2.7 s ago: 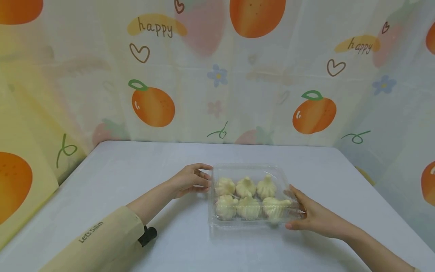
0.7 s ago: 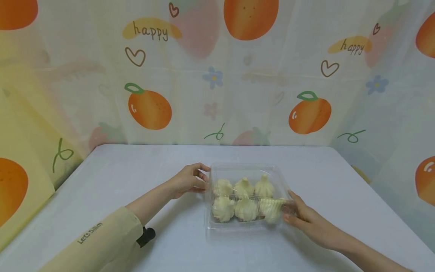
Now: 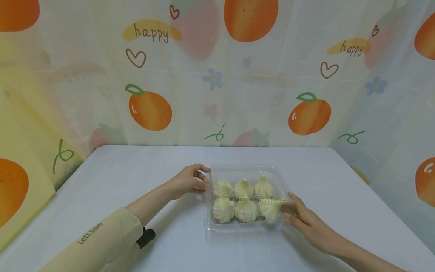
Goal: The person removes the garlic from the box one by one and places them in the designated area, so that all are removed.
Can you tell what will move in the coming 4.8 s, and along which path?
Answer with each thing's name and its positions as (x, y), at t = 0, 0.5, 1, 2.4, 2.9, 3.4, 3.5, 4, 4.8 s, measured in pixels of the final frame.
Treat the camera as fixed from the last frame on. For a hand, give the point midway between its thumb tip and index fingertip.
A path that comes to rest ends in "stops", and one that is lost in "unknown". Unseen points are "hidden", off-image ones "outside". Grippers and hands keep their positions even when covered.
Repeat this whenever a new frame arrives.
clear plastic box lid: (247, 192) (247, 193) (247, 192) (243, 144) (239, 140) (238, 152) (238, 154) (237, 157) (237, 158)
left hand: (205, 179) (205, 179) (204, 179) (205, 178) (205, 178) (204, 170) (206, 170) (208, 174) (208, 175)
right hand: (281, 200) (283, 200) (285, 199) (273, 150) (266, 149) (264, 155) (264, 155) (264, 157) (266, 149)

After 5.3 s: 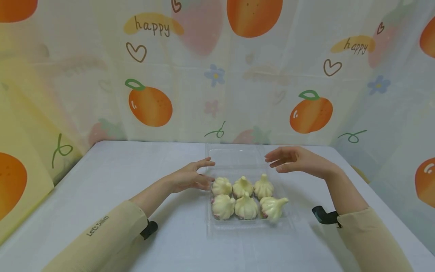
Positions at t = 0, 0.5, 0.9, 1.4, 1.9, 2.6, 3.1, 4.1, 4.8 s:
white garlic bulb: (272, 208) (272, 208) (272, 208) (272, 208) (270, 208) (270, 206) (270, 200) (278, 177) (290, 164)
right hand: (268, 165) (275, 184) (278, 195) (277, 201) (271, 203) (267, 197) (269, 190) (280, 167) (294, 155)

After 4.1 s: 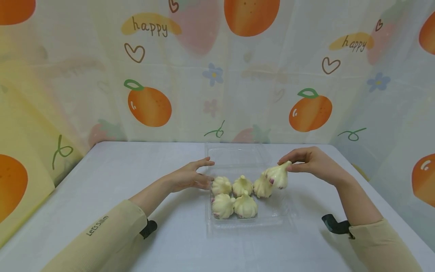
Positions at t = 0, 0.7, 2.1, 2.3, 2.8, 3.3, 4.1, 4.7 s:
white garlic bulb: (277, 176) (290, 163) (301, 168) stops
right hand: (279, 166) (292, 154) (301, 160) (301, 161) (301, 161) (302, 159) (306, 146) (286, 145)

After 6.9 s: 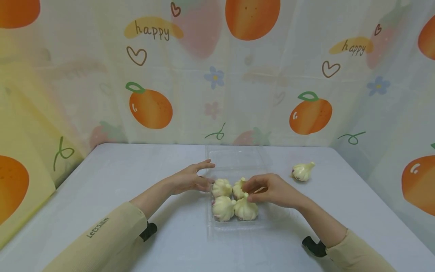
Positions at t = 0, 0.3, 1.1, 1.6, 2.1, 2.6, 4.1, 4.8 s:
white garlic bulb: (246, 209) (246, 209) (245, 209) (246, 208) (248, 202) (251, 194) (260, 178) (277, 161)
right hand: (240, 194) (240, 197) (239, 201) (239, 200) (243, 194) (246, 187) (257, 171) (276, 154)

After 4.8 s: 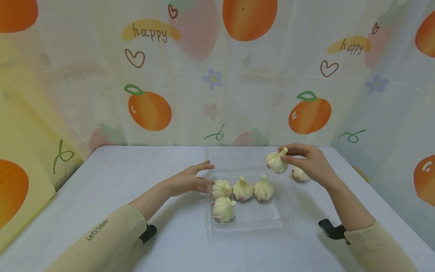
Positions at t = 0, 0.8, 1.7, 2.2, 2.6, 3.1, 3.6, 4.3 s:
white garlic bulb: (277, 162) (312, 148) (326, 160) (322, 167) (322, 171) stops
right hand: (275, 155) (312, 142) (326, 152) (322, 158) (321, 161) (319, 165) stops

